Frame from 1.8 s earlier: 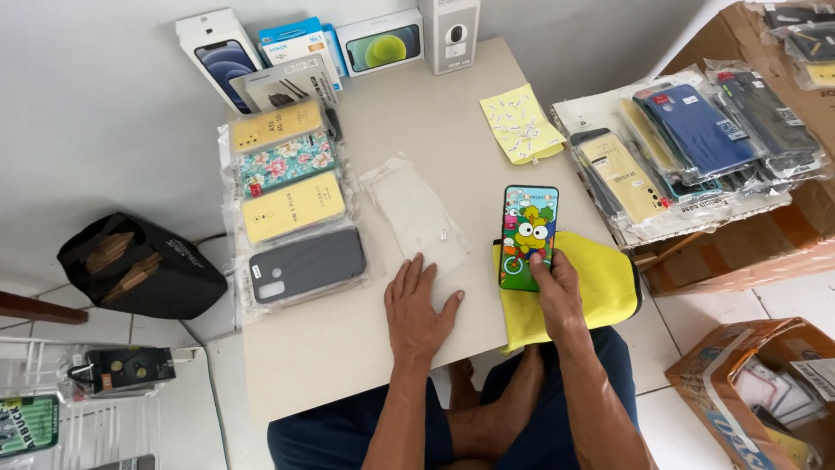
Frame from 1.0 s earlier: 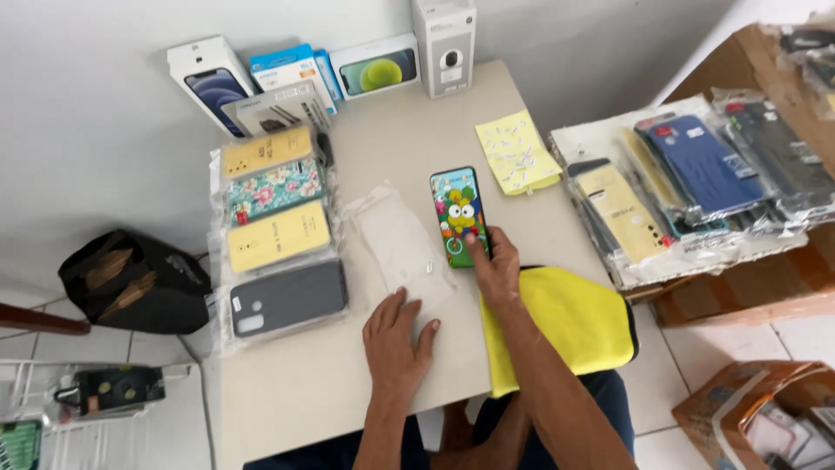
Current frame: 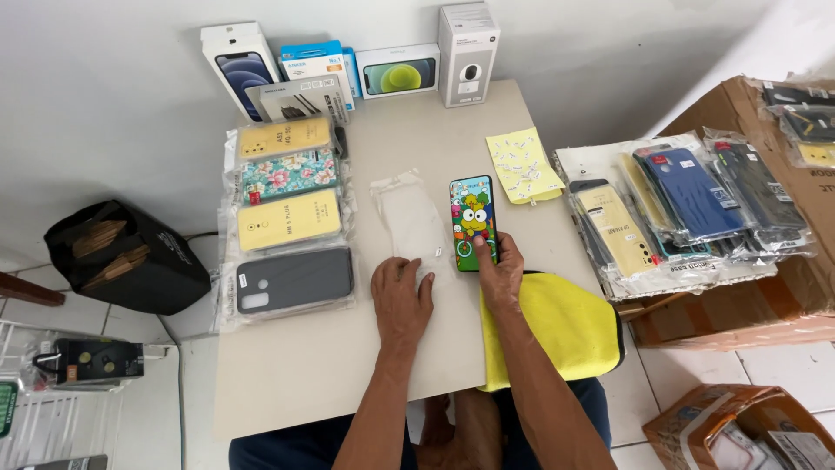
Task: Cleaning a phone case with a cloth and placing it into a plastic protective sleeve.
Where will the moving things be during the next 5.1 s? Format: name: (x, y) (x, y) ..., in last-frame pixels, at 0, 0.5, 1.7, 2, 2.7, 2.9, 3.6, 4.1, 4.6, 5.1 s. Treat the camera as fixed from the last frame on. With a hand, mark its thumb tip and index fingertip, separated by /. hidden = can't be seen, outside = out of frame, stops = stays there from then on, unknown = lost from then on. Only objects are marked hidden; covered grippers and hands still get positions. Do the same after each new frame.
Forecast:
green cartoon frog phone case: (474, 223) (472, 225) (469, 227) (466, 226) (481, 225) (495, 248) (491, 288) (498, 287) stops
clear plastic sleeve: (410, 225) (415, 229) (414, 235) (416, 234) (424, 253) (421, 254) (405, 250) (408, 255) (419, 253) (417, 275)
small white label sticker: (438, 252) (441, 261) (434, 270) (433, 269) (447, 280) hidden hidden hidden hidden hidden
left hand: (428, 274)/(419, 264) (424, 275)/(420, 268) (411, 261)/(384, 253) (415, 265)/(391, 256) (419, 283)/(392, 268) (415, 279)/(393, 273) (416, 278)/(407, 279) (456, 293)/(439, 296) (448, 286)/(445, 283) (402, 281)/(442, 271)
right hand: (475, 235)/(478, 235) (473, 237)/(477, 238) (471, 237)/(475, 238) (469, 235)/(473, 236) (467, 247)/(484, 238) (494, 271)/(513, 258) (470, 326)/(475, 309) (457, 293)/(464, 280) (473, 301)/(483, 295) (468, 330)/(454, 320)

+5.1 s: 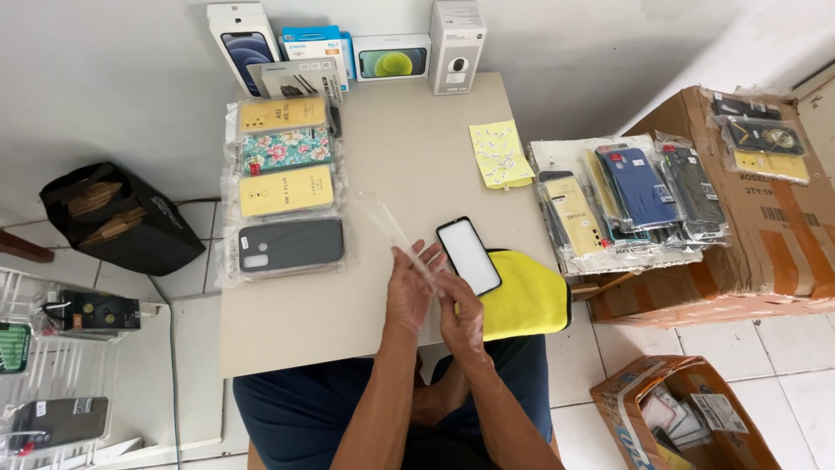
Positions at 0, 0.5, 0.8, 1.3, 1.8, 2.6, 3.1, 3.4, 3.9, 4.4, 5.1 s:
green cartoon frog phone case: (468, 257) (468, 257) (468, 257) (468, 257) (468, 257) (473, 269) (435, 304) (420, 296) (404, 270) (391, 241) (417, 237)
clear plastic sleeve: (402, 242) (397, 234) (397, 242) (410, 262) (401, 251) (389, 251) (389, 246) (384, 244) (390, 247) (390, 245) (417, 239)
left hand: (389, 246)/(423, 241) (429, 257)/(420, 260) (426, 263)/(418, 268) (391, 254)/(413, 244) (393, 247)/(417, 239) (370, 250)/(410, 237) (377, 251)/(412, 237) (375, 249)/(411, 237) (375, 247)/(414, 237) (374, 238)/(410, 235) (377, 252)/(417, 244)
right hand: (441, 287)/(430, 279) (448, 281)/(464, 271) (442, 283)/(454, 286) (440, 290)/(426, 279) (442, 307)/(420, 297) (464, 297)/(481, 265) (429, 335)/(445, 298) (409, 332)/(429, 292) (425, 308)/(435, 274) (410, 307)/(419, 261) (443, 271)/(441, 258)

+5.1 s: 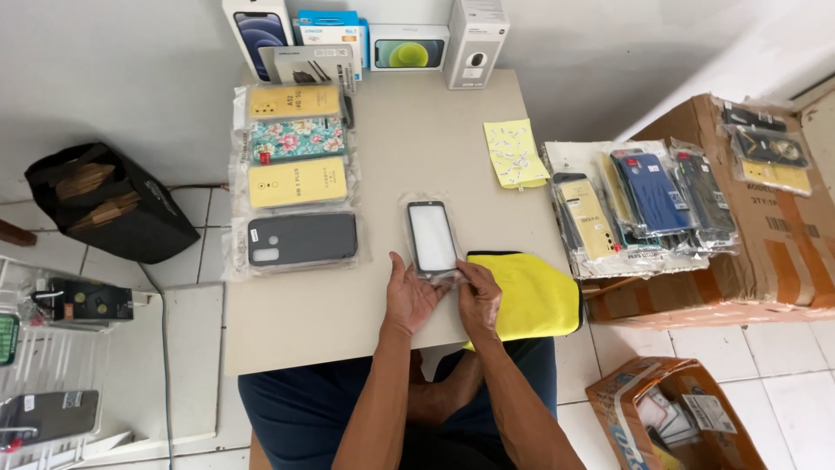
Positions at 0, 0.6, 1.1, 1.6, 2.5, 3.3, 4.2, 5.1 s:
left hand: (391, 252)/(430, 245) (421, 295)/(406, 252) (423, 289)/(426, 285) (419, 288)/(425, 279) (424, 288)/(426, 278) (425, 285)/(425, 273) stops
right hand: (458, 274)/(457, 261) (462, 276)/(456, 263) (439, 287)/(437, 273) (442, 288)/(440, 275) (445, 286)/(442, 275) (445, 279)/(445, 271) stops

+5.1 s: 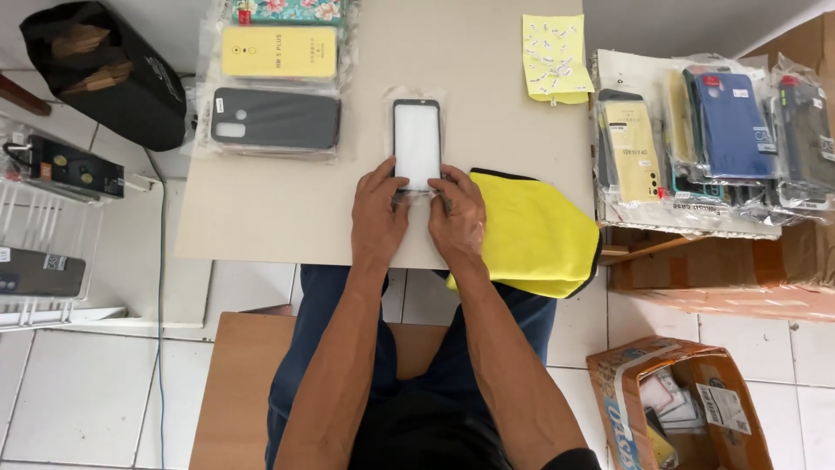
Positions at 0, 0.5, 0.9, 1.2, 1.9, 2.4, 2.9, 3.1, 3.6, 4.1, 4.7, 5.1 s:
green cartoon frog phone case: (416, 145) (415, 148) (414, 147) (418, 150) (423, 151) (421, 148) (417, 153) (416, 156) (416, 149) (399, 147) (389, 145) (391, 144)
clear plastic sleeve: (416, 142) (414, 146) (414, 144) (418, 147) (423, 148) (421, 145) (417, 151) (416, 153) (416, 145) (397, 141) (387, 140) (390, 138)
left hand: (404, 198)/(407, 182) (406, 195)/(408, 185) (405, 193)/(407, 185) (404, 196)/(407, 186) (404, 196)/(406, 188) (403, 196)/(407, 187) (406, 196)/(407, 186) (407, 195)/(407, 186) (412, 202)/(409, 194) (404, 175)/(402, 181) (399, 172)/(394, 175) (397, 174)/(392, 168)

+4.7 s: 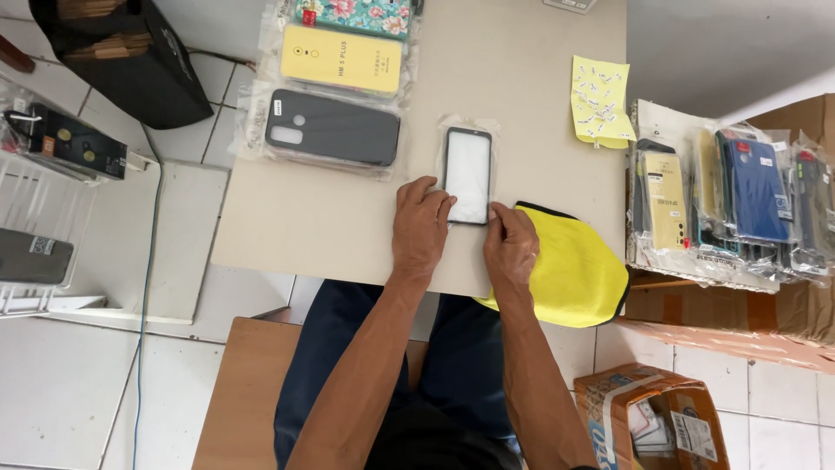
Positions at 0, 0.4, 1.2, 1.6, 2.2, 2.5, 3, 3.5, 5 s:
yellow cloth with black trim: (561, 268) (561, 268) (561, 268) (559, 275) (532, 263) (523, 251) (506, 244) (506, 214) (518, 239)
left hand: (453, 196)/(445, 198) (447, 196)/(442, 189) (461, 202)/(438, 188) (471, 205)/(437, 190) (469, 203)/(438, 187) (468, 202)/(436, 185) (449, 205)/(432, 192) (438, 205)/(438, 183) (470, 204)/(432, 174)
right hand: (496, 211)/(492, 206) (491, 212)/(488, 201) (469, 227)/(488, 201) (511, 252)/(543, 228) (488, 218)/(489, 205) (488, 187)/(490, 175) (451, 196)/(445, 183) (456, 142)/(454, 138) (526, 161)/(526, 147)

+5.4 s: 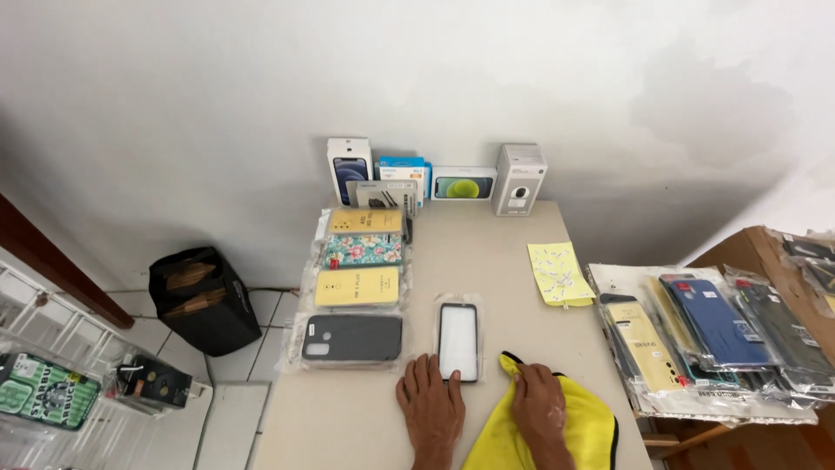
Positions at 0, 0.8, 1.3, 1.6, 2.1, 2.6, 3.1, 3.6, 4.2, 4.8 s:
green cartoon frog phone case: (458, 342) (456, 343) (454, 321) (466, 340) (480, 342) stops
clear plastic sleeve: (458, 338) (457, 339) (455, 316) (466, 336) (480, 339) stops
yellow cloth with black trim: (544, 420) (558, 409) (558, 410) (559, 413) (539, 431) (539, 434) (539, 429) (535, 421) stops
small white label sticker: hidden hidden hidden (468, 382) (493, 384) (493, 384) (493, 384) (490, 385) (505, 371) (571, 311)
left hand: (455, 373)/(434, 357) (467, 387)/(467, 375) (452, 355)/(457, 349) (440, 364)/(441, 363) (464, 382)/(468, 384) unknown
right hand: (520, 377)/(518, 364) (526, 369)/(525, 364) (523, 369)/(522, 365) (525, 370)/(523, 366) (524, 370)/(522, 367) (526, 365)/(526, 367) (526, 366)/(526, 362) (491, 391)/(492, 383) (512, 371)/(510, 372) (577, 312)/(580, 314)

